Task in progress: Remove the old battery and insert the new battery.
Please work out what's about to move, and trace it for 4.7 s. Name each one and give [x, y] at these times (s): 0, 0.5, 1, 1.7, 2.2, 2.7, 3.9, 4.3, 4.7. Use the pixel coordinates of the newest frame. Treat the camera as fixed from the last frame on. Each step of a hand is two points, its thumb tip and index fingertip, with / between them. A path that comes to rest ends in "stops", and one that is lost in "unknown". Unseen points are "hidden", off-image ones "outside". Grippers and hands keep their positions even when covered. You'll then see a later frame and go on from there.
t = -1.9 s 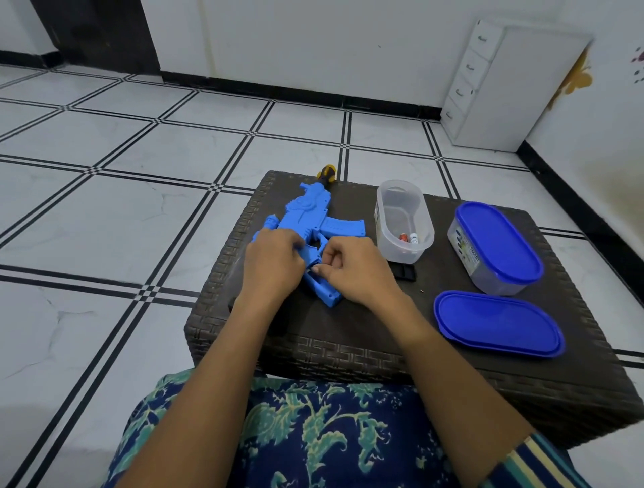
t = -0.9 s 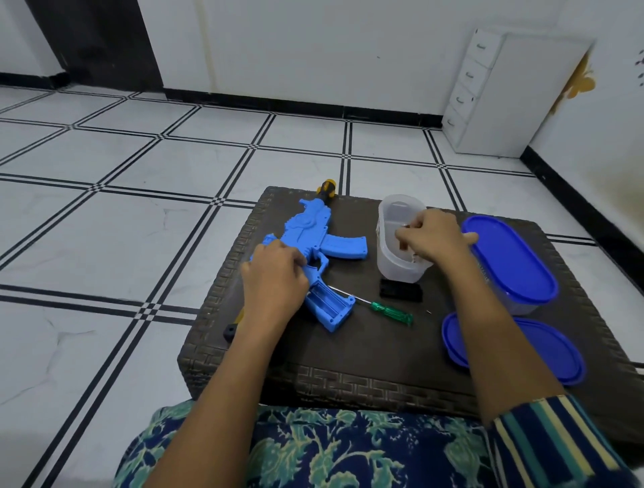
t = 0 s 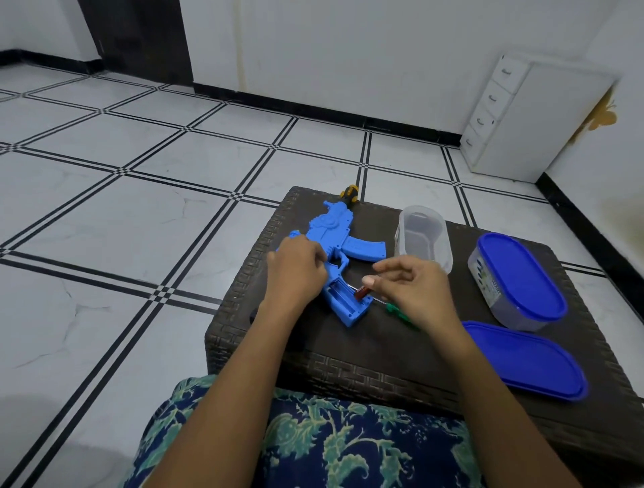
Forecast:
red battery: [362, 293] [347, 293] [332, 294] [343, 301] stops
white battery: [433, 266] [433, 266] [433, 266] [433, 266] [415, 262] [395, 257] [343, 295] [352, 296] [352, 296]
blue oval lid: [523, 360] [523, 360] [523, 360] [523, 360] [523, 360] [523, 360] [523, 360] [523, 360] [561, 373]
left hand: [313, 256]/[325, 257] [309, 264]/[324, 264] [309, 266]/[324, 265] [331, 265]/[328, 261] [326, 261]/[329, 262] [326, 260]/[329, 262] [322, 261]/[326, 262] [349, 256]/[353, 256] [435, 298]/[438, 293]
right hand: [364, 282]/[374, 272] [324, 291]/[327, 290] [331, 298]/[347, 307] [443, 258]/[441, 246] [437, 262]/[430, 259] [374, 274]/[388, 251] [345, 302]/[355, 298] [408, 314]/[426, 302] [452, 368]/[486, 352]

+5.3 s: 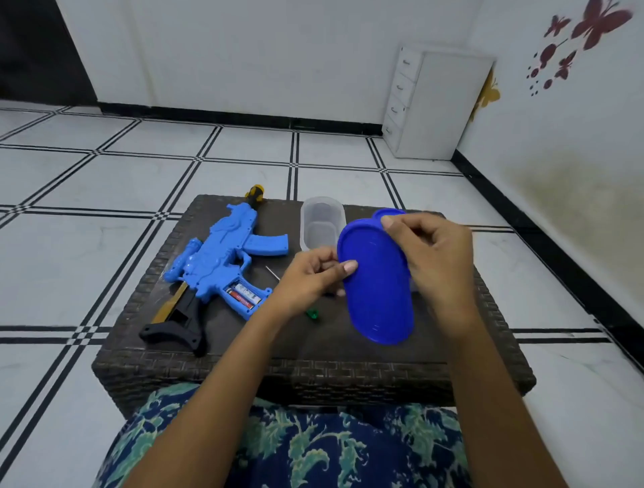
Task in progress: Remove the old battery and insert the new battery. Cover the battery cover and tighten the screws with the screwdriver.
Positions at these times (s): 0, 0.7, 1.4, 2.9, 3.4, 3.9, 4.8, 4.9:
blue oval lid: [376, 282] [325, 213] [325, 228] [325, 240] [324, 228] stops
black battery cover: [320, 286] [320, 286] [320, 286] [320, 286] [307, 287] [289, 289] [250, 295] [251, 296]
left hand: [352, 263]/[357, 266] [306, 218]/[299, 206] [308, 227]/[301, 244] [301, 184]/[296, 185] [258, 265]/[261, 270] [265, 286]/[263, 289] [223, 267]/[227, 269] [231, 272]/[233, 272]
right hand: [386, 218]/[383, 228] [344, 225]/[344, 237] [338, 239]/[345, 247] [322, 185]/[328, 184] [306, 288]/[308, 281] [293, 283]/[311, 283] [249, 306]/[261, 293] [251, 307]/[263, 293]

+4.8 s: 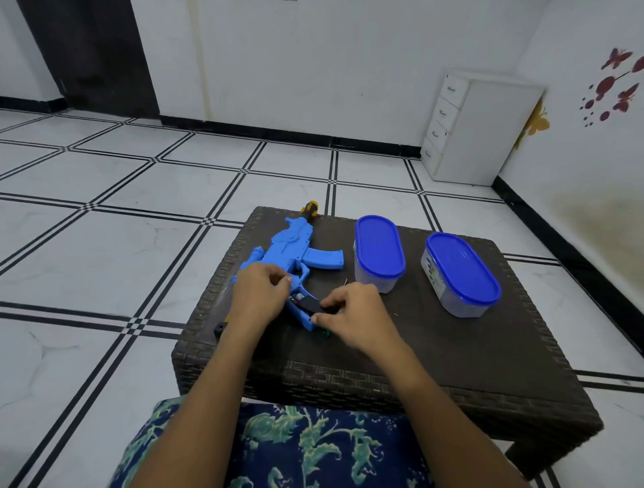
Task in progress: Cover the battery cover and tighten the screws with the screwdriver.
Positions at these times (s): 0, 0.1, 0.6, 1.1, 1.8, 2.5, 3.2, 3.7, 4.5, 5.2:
green-handled screwdriver: [338, 317] [338, 317] [338, 317] [338, 317] [338, 317] [338, 317] [338, 317] [338, 317] [338, 317] [343, 334]
small metal screw: hidden hidden hidden hidden hidden [389, 314] [324, 304] hidden hidden hidden
left hand: [288, 275]/[290, 277] [295, 281]/[295, 280] [303, 294]/[299, 279] [298, 290]/[299, 280] [318, 293]/[303, 280] [314, 291]/[309, 285] [306, 294]/[304, 286] [304, 296]/[303, 287] [303, 298]/[304, 287] [303, 291]/[303, 286]
right hand: [312, 314]/[322, 303] [313, 315]/[323, 303] [318, 323]/[314, 303] [327, 319]/[308, 294] [384, 306]/[381, 300] [389, 311]/[394, 311] [327, 306]/[325, 295] [324, 309]/[312, 309] [326, 311]/[315, 310] [351, 339]/[346, 326]

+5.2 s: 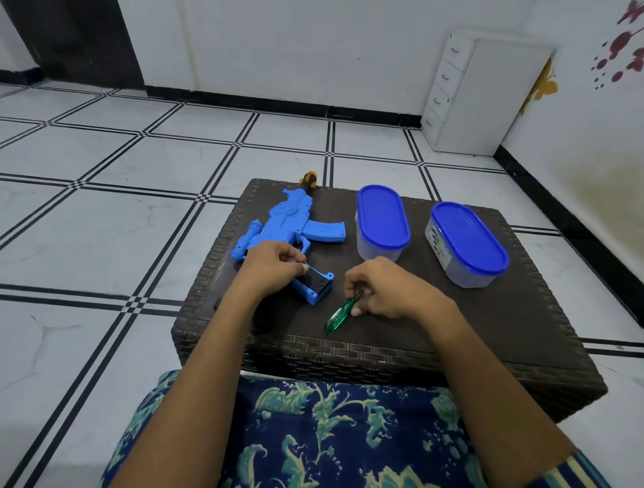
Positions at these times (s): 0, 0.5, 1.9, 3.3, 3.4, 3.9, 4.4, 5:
green-handled screwdriver: [347, 307] [353, 236] [335, 235] [331, 230] [331, 231] [331, 236] stops
left hand: [305, 265]/[305, 260] [305, 266]/[305, 261] [306, 276]/[303, 262] stops
right hand: [355, 312]/[351, 300] [343, 240]/[337, 236] [326, 231]/[334, 186] [322, 228]/[337, 214] [321, 228]/[334, 209] [316, 231]/[331, 215] [329, 225]/[325, 205] [334, 228]/[319, 199]

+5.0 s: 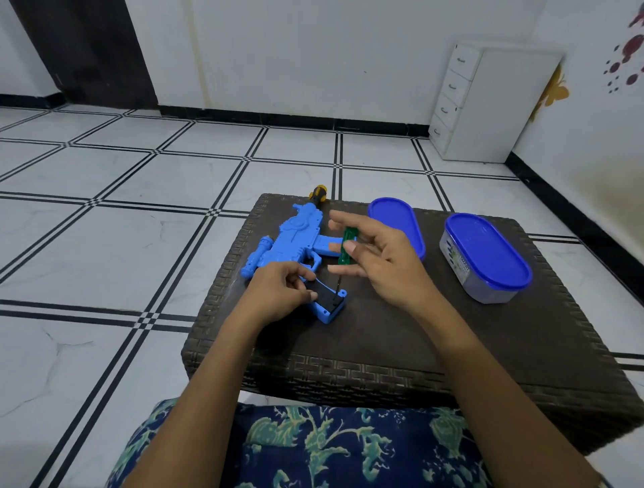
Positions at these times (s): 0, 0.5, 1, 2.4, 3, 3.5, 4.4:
green-handled screwdriver: [344, 259] [342, 260] [344, 255] [351, 253] [380, 274] [368, 302] [342, 229]
left hand: [315, 294]/[314, 280] [315, 295]/[314, 280] [316, 294]/[314, 280] [316, 294]/[314, 280] [326, 270]/[325, 270] [354, 281]/[355, 281] [345, 232]/[354, 248]
right hand: [346, 244]/[331, 215] [335, 248]/[335, 222] [336, 246]/[336, 224] [326, 250]/[339, 253] [367, 276]/[377, 274] [365, 313]/[376, 298] [429, 238]/[431, 261]

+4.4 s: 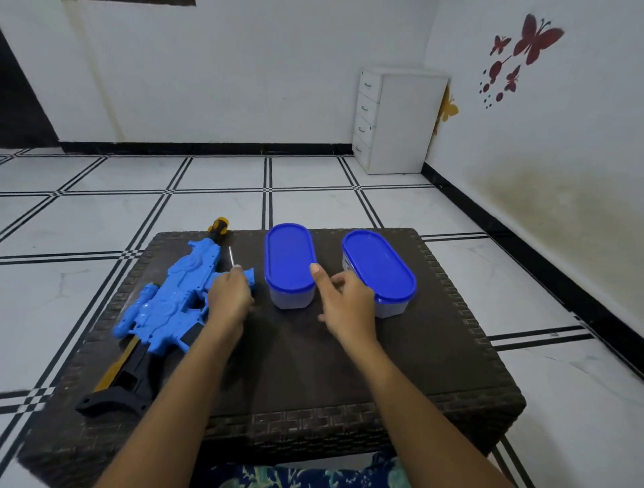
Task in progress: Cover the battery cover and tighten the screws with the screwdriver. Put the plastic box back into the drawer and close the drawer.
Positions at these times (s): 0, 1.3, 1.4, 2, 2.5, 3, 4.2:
blue oval lid: [291, 257] [310, 291] [309, 290] [306, 281] [303, 284] [290, 277] [285, 59]
clear plastic box: [292, 294] [302, 341] [303, 340] [305, 329] [304, 334] [294, 330] [279, 144]
labelled plastic box with blue lid: [379, 272] [379, 272] [379, 272] [376, 275] [361, 275] [360, 290] [356, 67]
green-handled screwdriver: [233, 264] [268, 268] [268, 266] [264, 268] [259, 267] [246, 259] [242, 50]
left hand: [236, 266]/[250, 281] [310, 273]/[302, 283] [309, 273]/[303, 282] [300, 268]/[298, 275] [297, 268]/[296, 274] [286, 260]/[287, 266] [282, 39]/[284, 80]
right hand: [314, 264]/[324, 284] [413, 252]/[425, 246] [415, 262]/[435, 259] [403, 277]/[403, 285] [389, 274]/[388, 277] [379, 296]/[365, 275] [365, 56]/[355, 73]

